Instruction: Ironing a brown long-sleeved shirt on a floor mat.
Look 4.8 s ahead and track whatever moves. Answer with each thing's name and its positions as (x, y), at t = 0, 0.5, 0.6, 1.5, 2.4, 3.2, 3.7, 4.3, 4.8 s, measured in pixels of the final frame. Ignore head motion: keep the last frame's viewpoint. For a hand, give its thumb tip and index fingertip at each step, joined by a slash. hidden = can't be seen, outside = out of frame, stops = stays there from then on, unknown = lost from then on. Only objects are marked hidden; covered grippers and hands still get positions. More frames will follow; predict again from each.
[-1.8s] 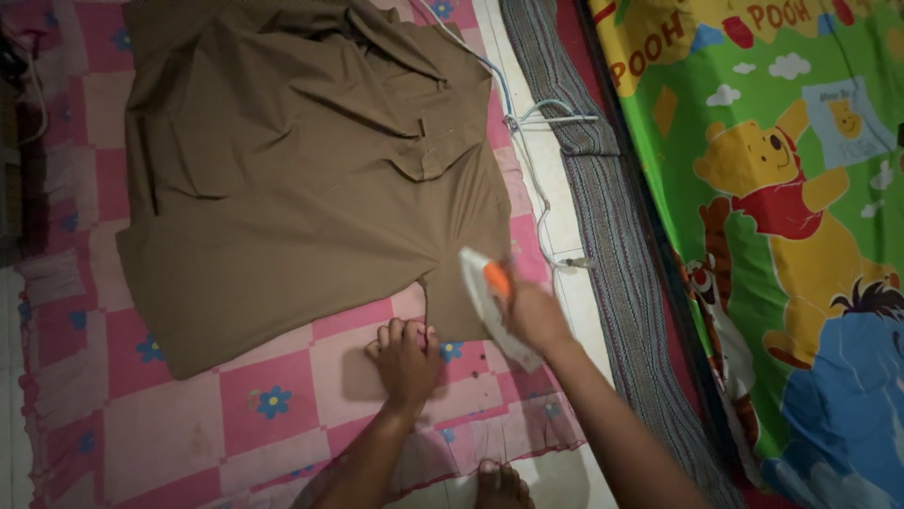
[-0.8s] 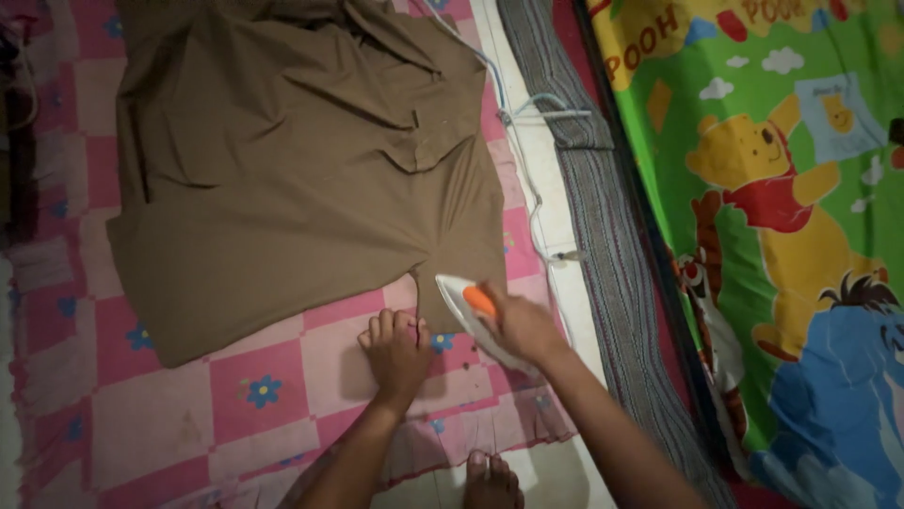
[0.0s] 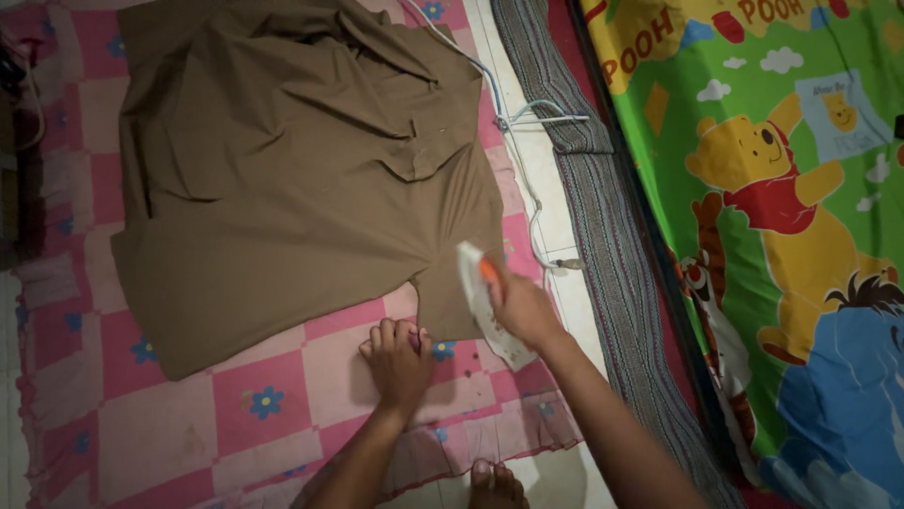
white and orange iron: (489, 300) (491, 293) (492, 288) (468, 316) (479, 284) (475, 286) (489, 286) (505, 292) (639, 220)
right hand: (493, 280)/(494, 254) (489, 261)/(490, 240) (498, 258)/(502, 238) (471, 292)/(473, 267) (485, 250)/(490, 230) (481, 255)/(487, 234) (490, 252)/(496, 232) (498, 265)/(514, 235) (618, 242)/(646, 220)

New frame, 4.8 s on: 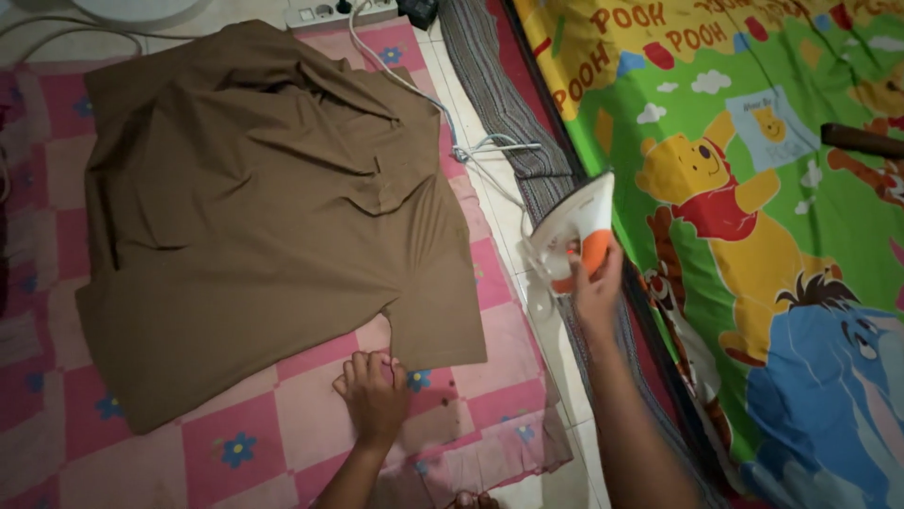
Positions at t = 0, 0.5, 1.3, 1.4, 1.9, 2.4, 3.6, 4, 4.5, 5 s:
white and orange iron: (576, 233) (544, 235) (535, 264) stops
brown shirt: (271, 223) (271, 223) (278, 224) (277, 221) (270, 215) (235, 209) (312, 182) (172, 275) (204, 69) (293, 205)
left hand: (393, 363)/(385, 364) (399, 361)/(385, 362) (406, 356)/(403, 341) (390, 339)/(388, 334) (426, 329)/(388, 271) (277, 214)/(281, 208) (112, 274)/(107, 252) unknown
right hand: (575, 257)/(598, 233) (536, 254)/(560, 240) (472, 319)/(486, 294) (479, 289)/(479, 267) (466, 248)/(452, 226) (463, 209)/(474, 214) outside outside (239, 440)/(200, 457) (393, 503)/(366, 497)

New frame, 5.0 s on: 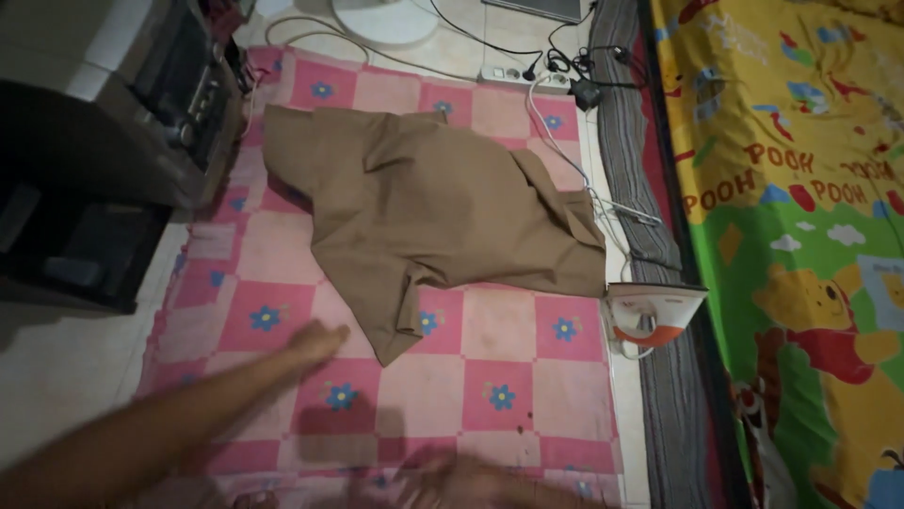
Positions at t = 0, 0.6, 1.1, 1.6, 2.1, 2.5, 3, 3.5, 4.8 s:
brown shirt: (438, 212) (427, 223) (419, 221) (411, 233) (406, 246) (405, 248) (394, 245) (391, 243) (396, 250)
left hand: (351, 327)/(334, 347) (301, 335)/(303, 340) (321, 368)/(325, 370) (324, 396)/(329, 405) (304, 301)/(280, 297) (296, 303)/(285, 308) (336, 387)/(327, 394) (352, 422)/(340, 420) (408, 369)/(434, 353)
right hand: (444, 495)/(420, 480) (574, 287)/(555, 297) (433, 367)/(436, 377) (400, 372)/(400, 375) (413, 402)/(423, 388) (425, 395)/(440, 378) (417, 390)/(431, 386) (432, 393)/(434, 378) (420, 416)/(418, 380)

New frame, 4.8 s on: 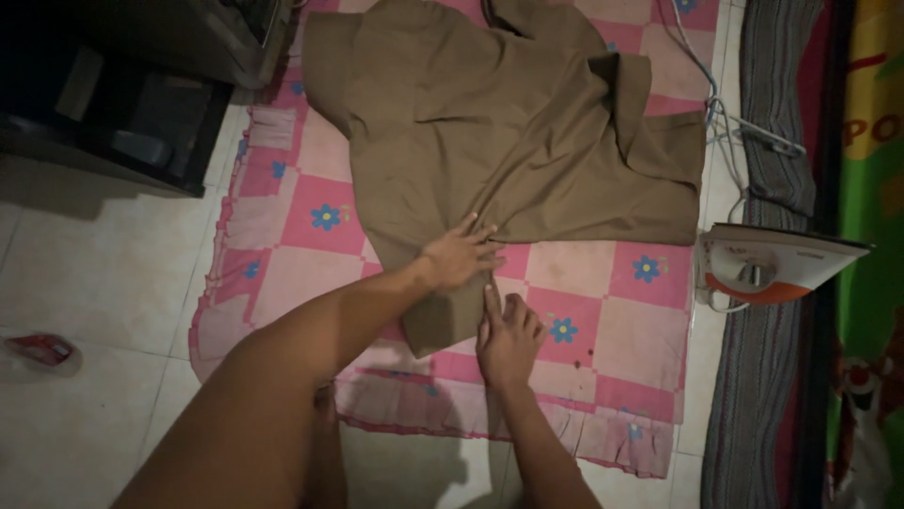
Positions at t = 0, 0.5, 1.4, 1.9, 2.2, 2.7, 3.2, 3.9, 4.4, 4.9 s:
white and orange iron: (774, 263) (774, 263) (774, 263) (778, 256) (636, 222) (414, 278) (418, 306) (437, 324) (450, 318) (441, 325)
brown shirt: (487, 144) (485, 154) (475, 150) (480, 158) (478, 149) (468, 151) stops
left hand: (474, 276)/(503, 264) (384, 271)/(398, 234) (446, 373)/(469, 346) (358, 239)/(349, 219) (344, 189)/(334, 189) (351, 192)/(341, 193) (352, 195)/(339, 194) (348, 189)/(335, 190) (349, 201)/(336, 198) (358, 214)/(340, 208)
right hand: (485, 323)/(489, 289) (459, 344)/(468, 302) (642, 383)/(659, 380) (777, 274)/(816, 264) (635, 231)/(665, 239) (414, 276)/(436, 257) (430, 322)/(444, 298) (447, 331)/(465, 309) (456, 320)/(478, 305) (448, 329)/(466, 306)

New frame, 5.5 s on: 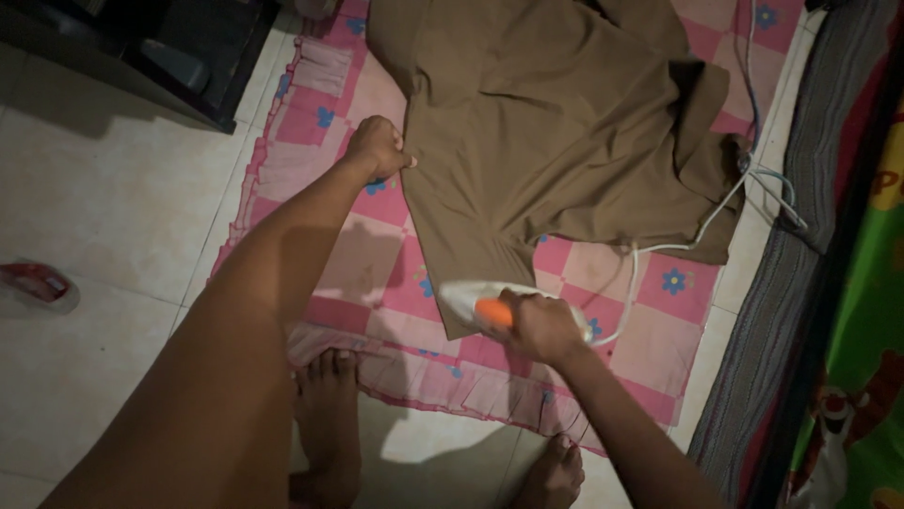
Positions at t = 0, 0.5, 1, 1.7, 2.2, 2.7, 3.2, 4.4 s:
white and orange iron: (494, 311) (495, 299) (501, 288) (473, 256) (465, 257) (512, 289) (509, 290) (856, 350)
brown shirt: (544, 122) (548, 124) (546, 128) (549, 125) (550, 127) (542, 123) (547, 117) (554, 145)
left hand: (413, 164)/(392, 155) (418, 165)/(399, 156) (416, 171)/(399, 160) (418, 166)/(402, 160) (417, 164)/(401, 157) (415, 161)/(399, 151) (419, 153)/(402, 151) (470, 313)/(496, 282)
right hand: (489, 329)/(502, 304) (497, 307)/(517, 285) (500, 286)/(520, 261) (467, 255)/(492, 244) (458, 257)/(481, 241) (506, 290)/(530, 274) (502, 293)/(524, 275) (819, 352)/(823, 358)

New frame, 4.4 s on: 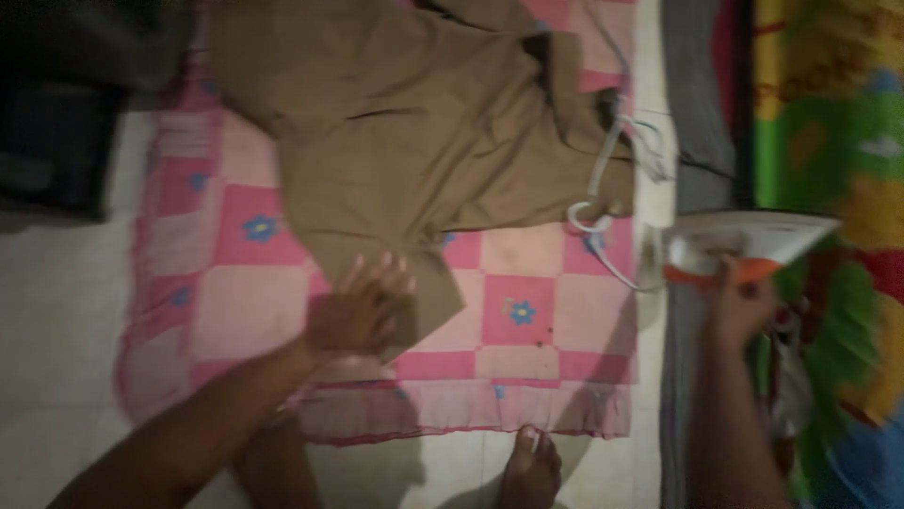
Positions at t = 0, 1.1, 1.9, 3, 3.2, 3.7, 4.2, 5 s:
white and orange iron: (737, 247) (686, 281) stops
brown shirt: (417, 141) (434, 140) (512, 81) outside outside outside hidden (628, 59)
left hand: (390, 325)/(407, 286) (303, 149)/(300, 153) (564, 146)/(656, 63) unknown
right hand: (727, 260)/(734, 263) (631, 294)/(649, 293) (486, 156)/(582, 49) unknown

